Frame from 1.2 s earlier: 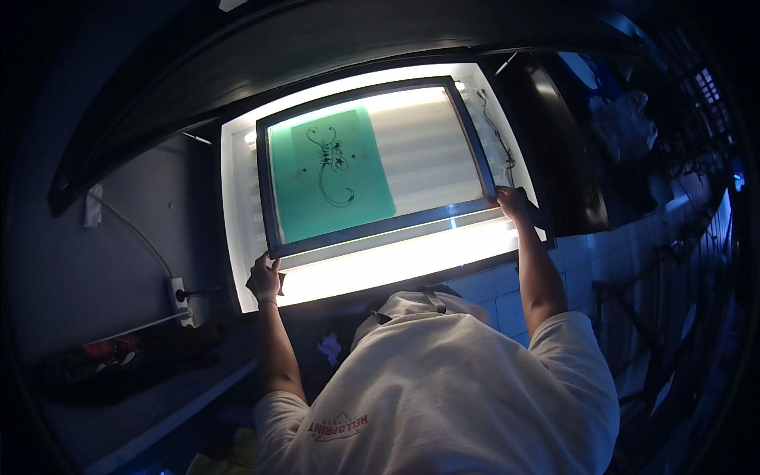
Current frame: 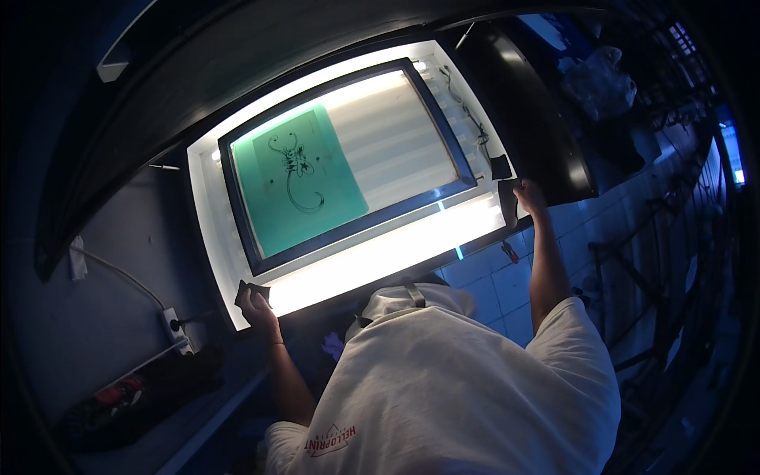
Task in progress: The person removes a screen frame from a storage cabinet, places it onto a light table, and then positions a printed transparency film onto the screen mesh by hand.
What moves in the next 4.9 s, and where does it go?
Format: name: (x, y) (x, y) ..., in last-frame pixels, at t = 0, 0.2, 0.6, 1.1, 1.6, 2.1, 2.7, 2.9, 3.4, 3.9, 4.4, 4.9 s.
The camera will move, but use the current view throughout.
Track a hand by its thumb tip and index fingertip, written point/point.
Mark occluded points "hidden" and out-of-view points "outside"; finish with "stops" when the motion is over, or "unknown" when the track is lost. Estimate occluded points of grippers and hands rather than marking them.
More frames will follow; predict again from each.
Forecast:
black corner pad: (508, 202) (508, 197) (480, 174) (478, 195) (481, 196) (475, 188) stops
black corner pad: (500, 167) (500, 167) (500, 167) (500, 167) (500, 167) (500, 167) (500, 167) (500, 167) (424, 201) (433, 210) (472, 241) (459, 235)
black corner pad: (253, 293) (253, 293) (253, 293) (253, 293) (253, 293) (253, 293) (253, 293) (253, 293) (259, 295) (216, 187) (217, 140) (220, 138)
left hand: (255, 294)/(248, 289) (259, 302)/(253, 297) (266, 308)/(261, 304) (271, 314)/(264, 310) (272, 316)/(266, 312) (271, 319)/(264, 315) (264, 319)/(258, 317) (263, 315)/(257, 318) (271, 302)/(276, 296) (212, 189)/(208, 185) (225, 143)/(223, 139) (226, 146)/(228, 140)
right hand: (514, 189)/(517, 187) (509, 180)/(520, 172) (481, 168)/(493, 162) (468, 175)/(483, 165) (481, 174)/(484, 167) (478, 161)/(479, 153) (516, 141)/(521, 134) (510, 125)/(510, 119) (413, 183)/(420, 183) (419, 195)/(425, 190) (467, 222)/(473, 218) (456, 217)/(464, 216)

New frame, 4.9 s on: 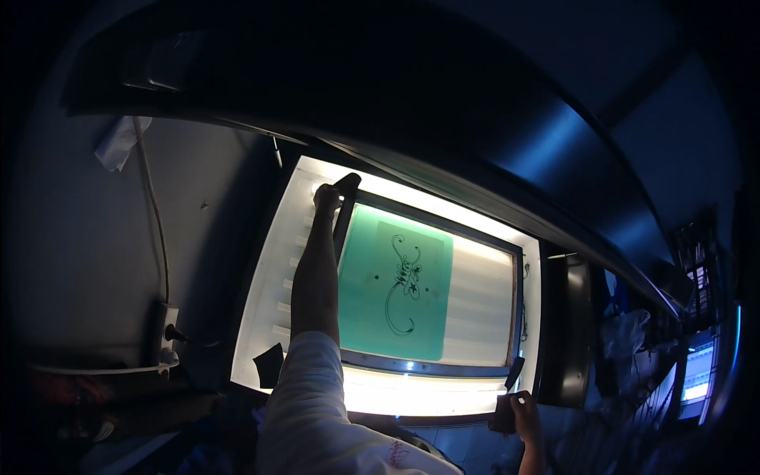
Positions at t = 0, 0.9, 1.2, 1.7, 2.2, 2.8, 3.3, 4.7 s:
black corner pad: (505, 413) (493, 383) (490, 372) (532, 289) (529, 276) (525, 261) stops
black corner pad: (347, 184) (367, 198) stops
black corner pad: (270, 366) (270, 366) (270, 366) (270, 366) (270, 366) (270, 366) (280, 361) (316, 348)
left hand: (342, 195)/(346, 192) (461, 317)/(462, 319) (489, 362)/(488, 355) (446, 371)/(442, 366) (332, 419)/(329, 416) (242, 373)/(234, 371) (271, 358)/(251, 351) unknown
right hand: (514, 401)/(514, 402) (503, 370)/(502, 368) (497, 368)/(496, 360) (536, 283)/(529, 284) (508, 260)/(505, 263) (540, 304)/(539, 301) (499, 371)/(496, 367) (459, 421)/(454, 420)

